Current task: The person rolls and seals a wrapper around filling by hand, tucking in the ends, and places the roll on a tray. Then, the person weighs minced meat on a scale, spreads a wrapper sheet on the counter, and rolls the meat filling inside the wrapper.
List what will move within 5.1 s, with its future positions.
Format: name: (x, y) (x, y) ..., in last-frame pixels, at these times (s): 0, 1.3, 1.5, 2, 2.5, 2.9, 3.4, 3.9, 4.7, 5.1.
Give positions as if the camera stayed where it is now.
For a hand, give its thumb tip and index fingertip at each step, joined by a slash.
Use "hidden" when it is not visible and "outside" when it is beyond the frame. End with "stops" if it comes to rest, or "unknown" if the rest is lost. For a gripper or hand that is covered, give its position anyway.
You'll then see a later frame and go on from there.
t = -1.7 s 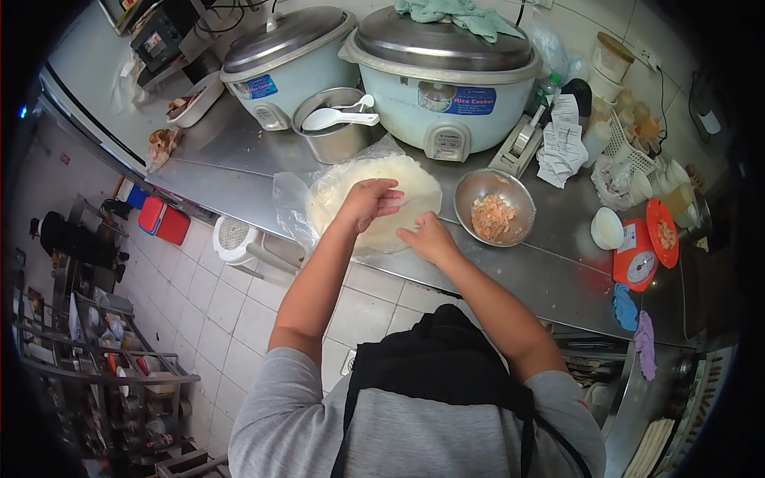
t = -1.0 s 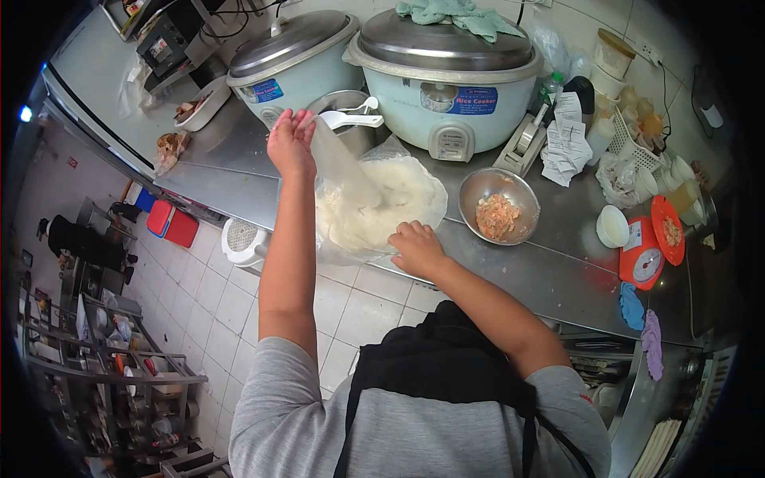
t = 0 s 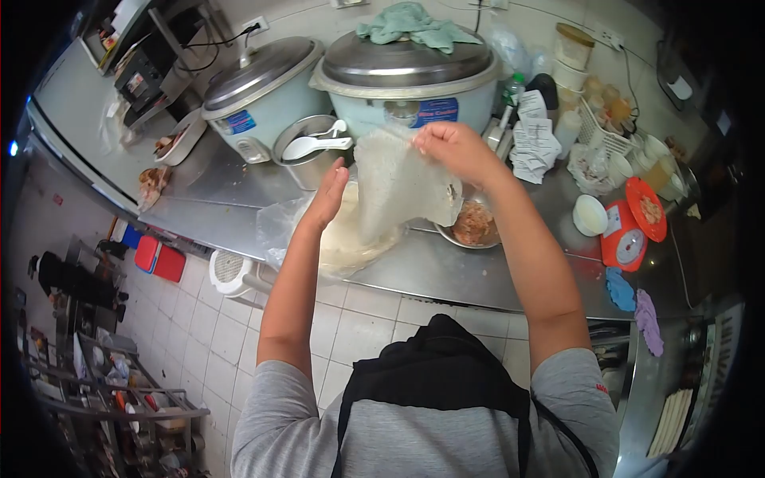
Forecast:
thin round spring roll wrapper: (400, 182) (540, 269) stops
portion of minced meat filling: (650, 209) (650, 209) (650, 209) (640, 203) (658, 212) (541, 270) (539, 267) (543, 264) (556, 267) (546, 267)
left hand: (346, 170)/(340, 163) (533, 259)/(530, 249) (542, 265)/(540, 258) (565, 273)/(562, 269) (536, 267)/(534, 262) (516, 271)/(511, 260) (543, 278)/(546, 251) (539, 272)/(545, 250) (549, 271)/(553, 247) (547, 267)/(550, 254)
right hand: (415, 142)/(414, 152) (600, 269)/(602, 265) (657, 220)/(657, 216) (638, 208)/(641, 205) (663, 207)/(656, 198) (553, 265)/(551, 248) (545, 272)/(545, 253) (544, 280)/(545, 255) (571, 246)/(567, 236) (555, 264)/(556, 259)

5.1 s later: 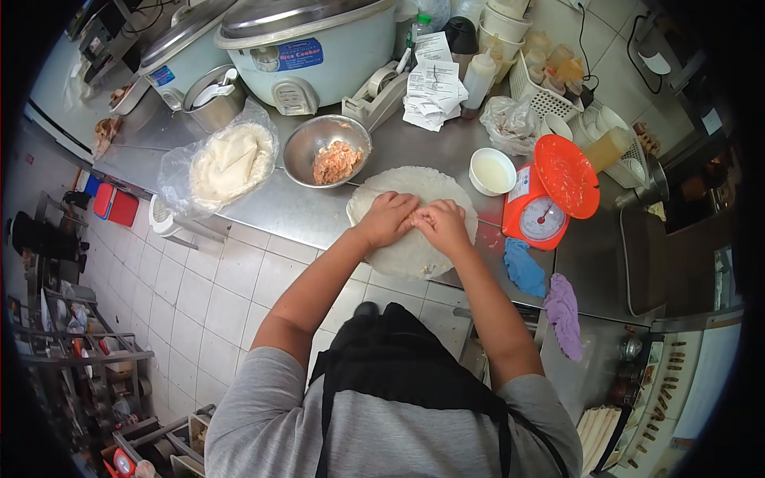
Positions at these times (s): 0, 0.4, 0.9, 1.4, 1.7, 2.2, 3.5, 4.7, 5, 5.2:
left hand: (411, 219)/(418, 205) (404, 221)/(414, 203) (403, 227)/(412, 203) (403, 224)/(415, 200) (399, 225)/(409, 200) (419, 227)/(429, 208) (435, 235)/(443, 214) (433, 231)/(439, 221) (400, 222)/(407, 204) (393, 223)/(401, 201)
right hand: (418, 217)/(423, 212) (411, 225)/(417, 206) (417, 232)/(426, 210) (423, 226)/(434, 211) (418, 226)/(426, 209) (423, 228)/(430, 214) (447, 242)/(454, 224) (452, 241)/(456, 227) (445, 242)/(452, 219) (408, 231)/(415, 204)

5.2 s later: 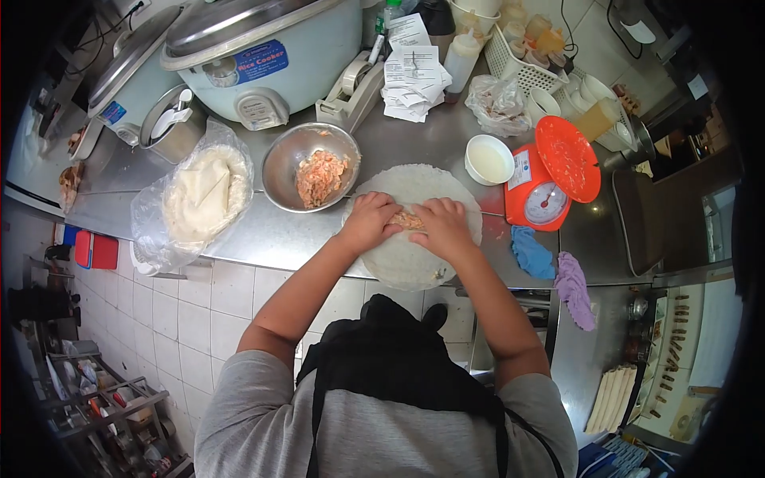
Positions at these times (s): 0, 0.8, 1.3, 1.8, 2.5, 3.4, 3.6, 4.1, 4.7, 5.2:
portion of minced meat filling: (409, 221) (393, 221) (394, 223) (391, 224) (389, 224) (385, 222) (394, 225) (413, 233) (421, 247) (421, 247)
left hand: (396, 232)/(401, 208) (384, 224)/(391, 202) (374, 225)/(377, 202) (367, 226)/(369, 204) (361, 222)/(364, 205) (363, 220)/(367, 206) (359, 223)/(362, 207) (361, 248)/(361, 216) (391, 239)/(389, 228) (368, 245)/(370, 239)
right hand: (414, 239)/(417, 209) (394, 225)/(396, 208) (382, 223)/(385, 213) (378, 223)/(382, 207) (372, 221)/(375, 206) (390, 221)/(392, 211) (429, 231)/(433, 220) (461, 245)/(468, 222) (436, 258)/(439, 248) (450, 258)/(452, 249)

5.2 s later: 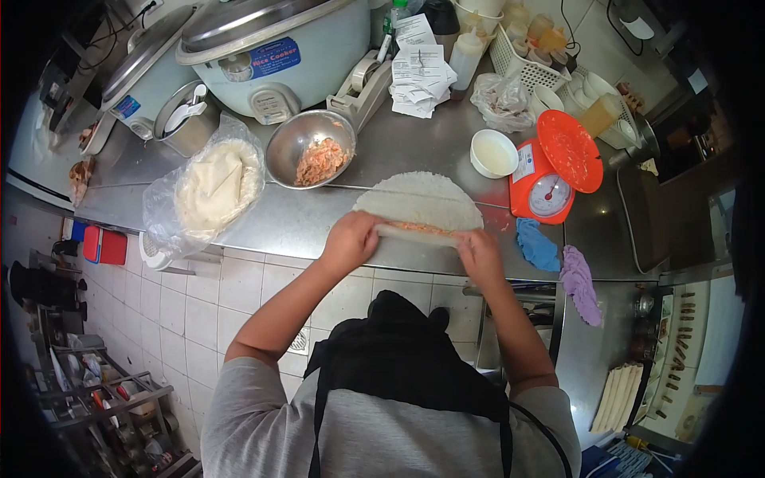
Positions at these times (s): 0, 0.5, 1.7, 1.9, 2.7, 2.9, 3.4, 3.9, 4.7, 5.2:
left hand: (376, 232)/(378, 225) (374, 199)/(369, 197) (395, 191)/(387, 181) (395, 191)/(386, 182) (398, 191)/(388, 181) (413, 192)/(403, 177) (415, 192)/(404, 175) (435, 195)/(422, 173) stops
right hand: (456, 246)/(458, 238) (435, 224)/(440, 209) (384, 241)/(385, 224) (374, 238)/(375, 222) (371, 241)/(372, 226) (391, 242)/(391, 229) (414, 248)/(417, 234) (442, 252)/(443, 237) (449, 252)/(452, 238) (427, 250)/(432, 235)

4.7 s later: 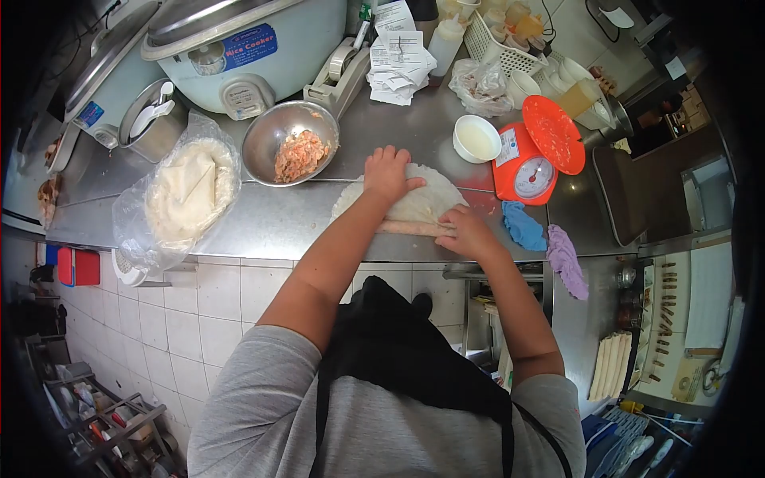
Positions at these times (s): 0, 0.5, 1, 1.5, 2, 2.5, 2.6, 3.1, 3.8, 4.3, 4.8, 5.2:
left hand: (422, 184)/(406, 162) (421, 182)/(406, 161) (414, 182)/(405, 161) (390, 177)/(387, 155) unknown
right hand: (441, 240)/(442, 225) (419, 239)/(423, 224) (408, 240)/(410, 226) (388, 237)/(390, 222) (357, 237)/(359, 221) (357, 235)/(355, 221) (358, 238)/(357, 223) (386, 240)/(385, 229) (441, 243)/(443, 233) (458, 228)/(458, 224) (459, 217)/(461, 218) (397, 225)/(399, 215)

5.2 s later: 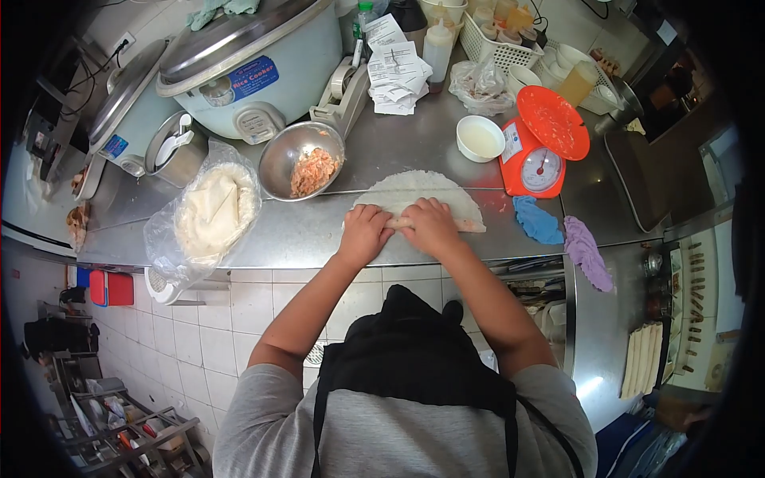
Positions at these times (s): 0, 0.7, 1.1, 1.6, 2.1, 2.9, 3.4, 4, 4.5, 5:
left hand: (389, 232)/(390, 217) (366, 217)/(362, 210) (396, 219)/(398, 206) (385, 222)/(385, 202) (377, 206)/(372, 200) (410, 213)/(410, 197) (408, 233)/(408, 220) (423, 229)/(428, 214) (438, 230)/(432, 217) (436, 230)/(430, 219)
right hand: (407, 229)/(409, 219) (449, 217)/(450, 203) (427, 223)/(424, 209) (453, 223)/(454, 212) (473, 203)/(474, 199) (431, 214)/(429, 199) (434, 232)/(436, 222) (436, 231)/(433, 215) (468, 161)/(479, 143) (465, 233)/(448, 208)

